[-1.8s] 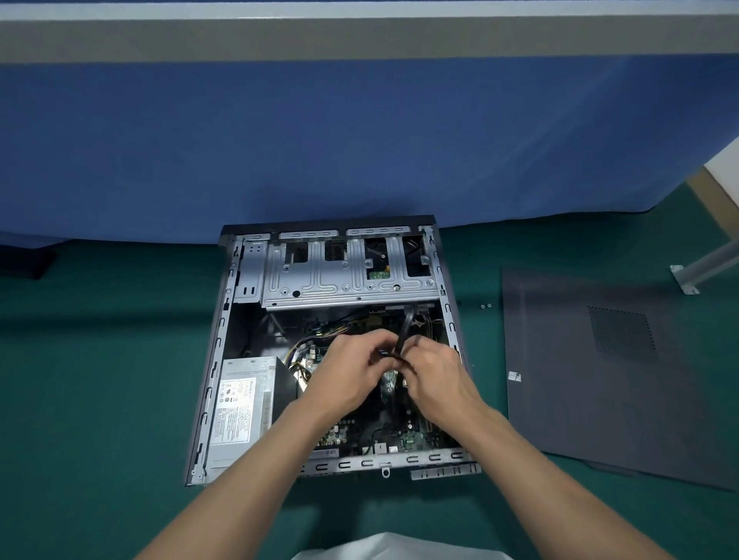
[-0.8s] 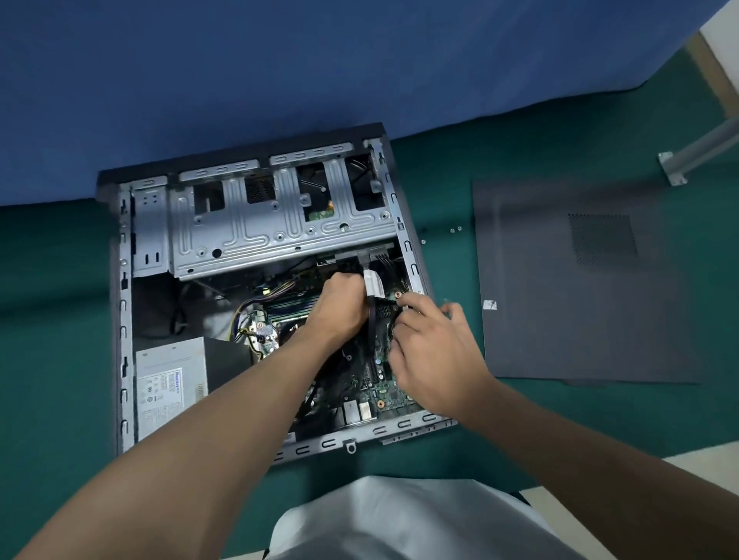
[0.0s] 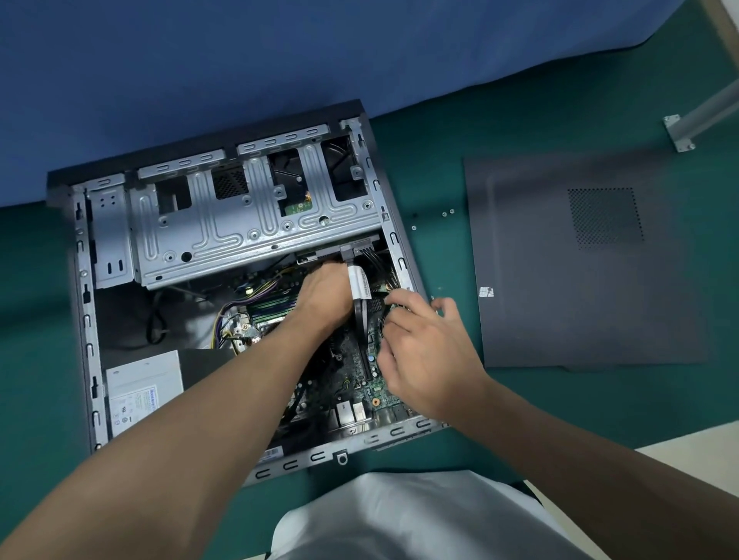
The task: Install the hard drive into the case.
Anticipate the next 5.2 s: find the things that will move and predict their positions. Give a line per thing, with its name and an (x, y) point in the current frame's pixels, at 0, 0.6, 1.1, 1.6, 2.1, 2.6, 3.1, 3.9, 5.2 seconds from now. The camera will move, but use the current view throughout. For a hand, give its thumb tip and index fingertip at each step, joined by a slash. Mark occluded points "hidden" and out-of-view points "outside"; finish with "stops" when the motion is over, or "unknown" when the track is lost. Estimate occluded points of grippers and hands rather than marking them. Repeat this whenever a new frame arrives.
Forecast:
black data cable: (379, 296) (377, 299) (377, 297) (379, 294) (378, 295) (378, 296) (381, 295) (360, 340) (287, 383)
left hand: (340, 288)/(346, 298) (334, 291)/(346, 297) (332, 285)/(341, 291) (333, 285)/(346, 296) (333, 283)/(342, 295) (337, 284)/(347, 294) (336, 302)/(345, 294) (307, 334)/(302, 325) (250, 341)/(251, 309)
right hand: (387, 339)/(398, 353) (389, 341)/(397, 352) (389, 338)/(395, 350) (389, 341)/(397, 350) (388, 340)/(395, 349) (389, 338)/(395, 346) (388, 346)/(399, 354) (375, 373)/(365, 354) (238, 340)/(250, 356)

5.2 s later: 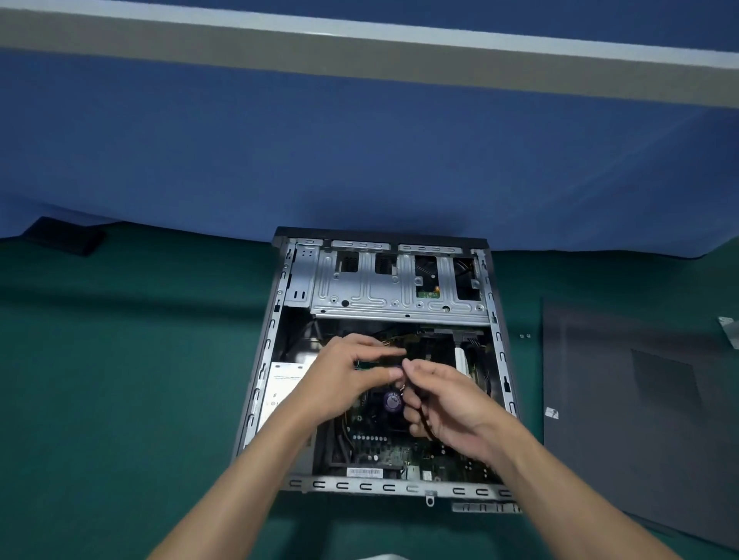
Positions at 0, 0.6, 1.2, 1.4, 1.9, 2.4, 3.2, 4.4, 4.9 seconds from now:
black data cable: (420, 406) (436, 377) (443, 366) (444, 366) (445, 360) (444, 361) (445, 409) (453, 386) hidden
left hand: (404, 367)/(410, 346) (400, 389)/(390, 370) (372, 393)/(375, 348) (368, 394)/(367, 364) (367, 390)/(365, 371) (369, 395)/(363, 377) (368, 397)/(360, 380) (452, 311)/(449, 332) (455, 307)/(447, 312)
right hand: (397, 363)/(394, 380) (373, 328)/(373, 344) (396, 346)/(403, 352) (397, 347)/(404, 349) (395, 340)/(404, 343) (400, 343)/(400, 346) (401, 342)/(398, 340) (502, 363)/(490, 352) (520, 342)/(511, 340)

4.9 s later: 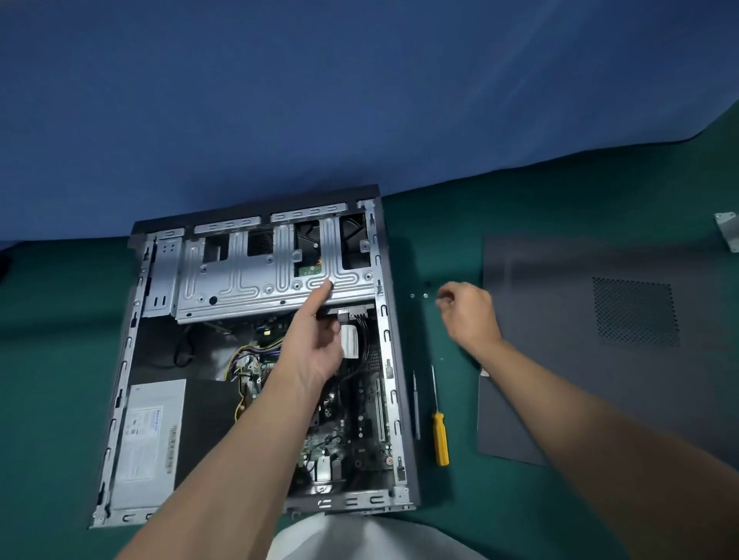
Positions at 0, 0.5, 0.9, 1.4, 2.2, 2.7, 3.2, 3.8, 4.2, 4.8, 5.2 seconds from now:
hard drive with green circuit board: (309, 260) (314, 263) (315, 261) (321, 259) (331, 268) (324, 268) (325, 270) (314, 256) (308, 254) (318, 259) (324, 257)
small silver screw: (426, 296) (425, 292) (422, 269) (315, 220) (290, 255) (296, 255) stops
yellow-handled screwdriver: (439, 420) (439, 420) (439, 420) hidden hidden hidden hidden hidden (439, 412) (450, 292) (352, 210)
left hand: (336, 281)/(336, 286) (341, 287)/(340, 286) (346, 296)/(340, 293) (349, 296)/(342, 287) (351, 294)/(343, 291) (350, 296)/(337, 289) (349, 295)/(338, 286) (341, 293)/(335, 281) (339, 293)/(322, 290) (346, 300)/(337, 288) (349, 296)/(344, 285)
right hand: (445, 298)/(438, 296) (435, 297)/(435, 305) (424, 257)/(424, 253) (320, 223)/(317, 218) (291, 252)/(285, 252) (297, 250)/(301, 252) (304, 249)/(305, 248) (384, 243)/(385, 241) (435, 400)/(453, 402) (438, 299)/(451, 301) (336, 210)/(339, 208)

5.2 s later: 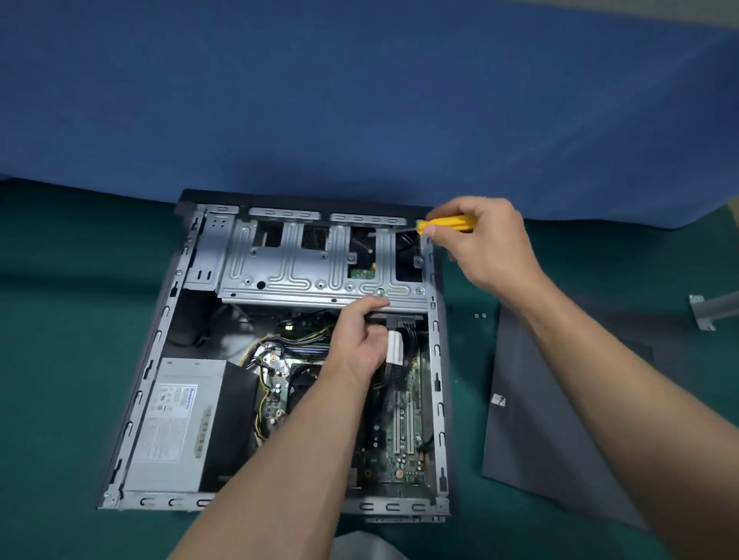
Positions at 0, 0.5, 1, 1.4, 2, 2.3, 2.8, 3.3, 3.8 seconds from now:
yellow-handled screwdriver: (427, 226) (372, 218) (367, 220) (344, 207) (344, 219) stops
right hand: (422, 224)/(427, 222) (370, 212)/(368, 217) (365, 215)/(366, 220) (341, 205)/(352, 186) (333, 189)/(353, 184) (344, 198)/(359, 191) (333, 188)/(349, 187) (341, 203)/(348, 171) (344, 191)/(353, 189)

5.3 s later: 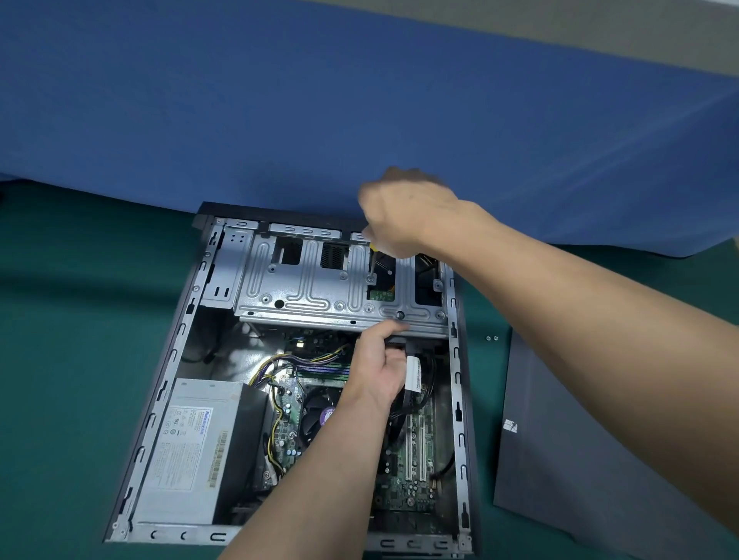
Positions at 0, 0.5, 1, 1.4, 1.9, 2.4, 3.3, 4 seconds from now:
small silver screw: hidden hidden hidden hidden hidden (455, 336) (464, 329) (442, 310)
yellow-handled screwdriver: (374, 246) (375, 249) (373, 255) (376, 249) (464, 226) (491, 356) (484, 323) (464, 291)
right hand: (386, 219)/(392, 219) (384, 221)/(393, 223) (380, 228)/(386, 233) (358, 234)/(364, 233) (462, 211)/(487, 253) (475, 360)/(470, 354) (464, 319)/(467, 323) (440, 307)/(445, 309)

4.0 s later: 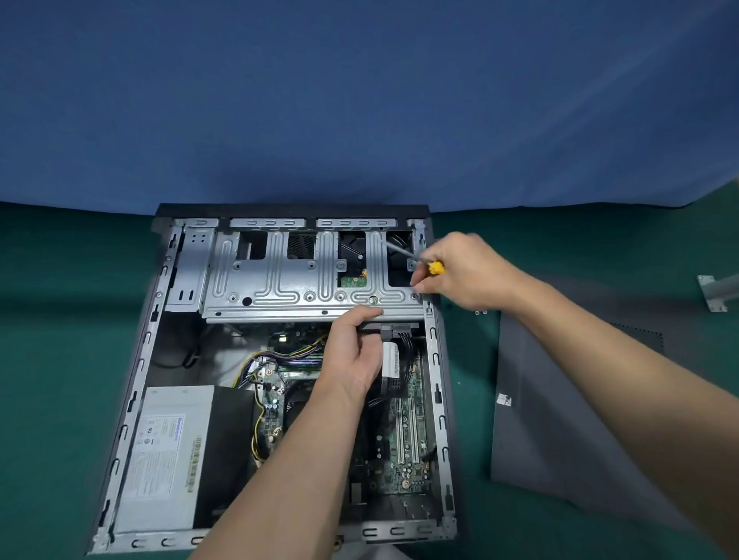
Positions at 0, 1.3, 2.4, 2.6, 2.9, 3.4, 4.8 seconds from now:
yellow-handled screwdriver: (435, 268) hidden (453, 253) (451, 258) (447, 260) (422, 260) (430, 253)
right hand: (413, 287)/(416, 289) (425, 290)/(408, 291) (437, 244)/(450, 251) (436, 250)/(443, 257) (433, 250)/(441, 260) (415, 251)/(414, 237) (413, 251)/(443, 227)

